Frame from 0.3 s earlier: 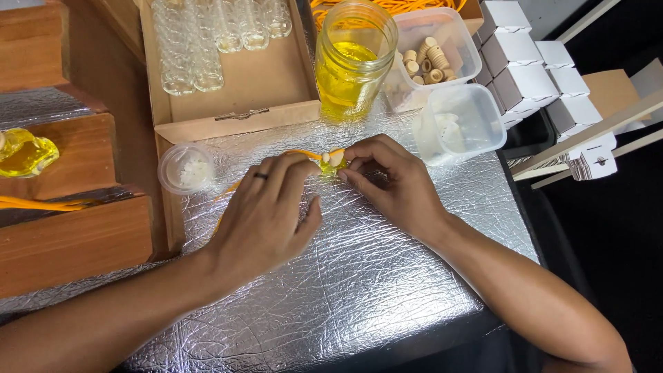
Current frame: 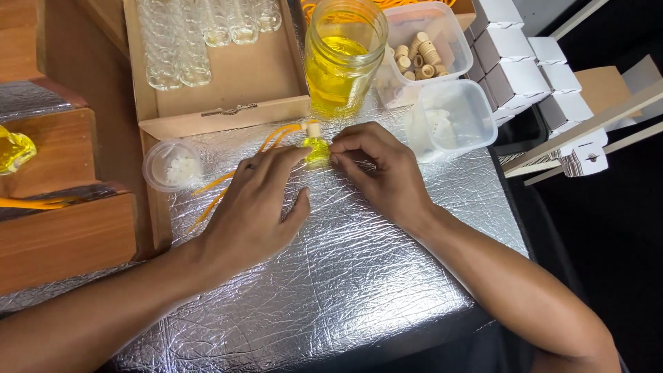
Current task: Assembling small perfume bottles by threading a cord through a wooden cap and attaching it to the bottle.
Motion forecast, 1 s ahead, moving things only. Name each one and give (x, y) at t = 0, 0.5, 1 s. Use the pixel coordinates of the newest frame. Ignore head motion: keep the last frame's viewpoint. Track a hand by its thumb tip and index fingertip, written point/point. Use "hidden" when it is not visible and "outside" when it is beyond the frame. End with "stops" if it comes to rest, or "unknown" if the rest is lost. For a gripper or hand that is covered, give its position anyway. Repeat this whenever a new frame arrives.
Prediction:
left hand: (307, 192)/(308, 151) (309, 178)/(306, 141) (298, 177)/(299, 143)
right hand: (334, 161)/(330, 149) (323, 173)/(322, 148) (326, 162)/(313, 142)

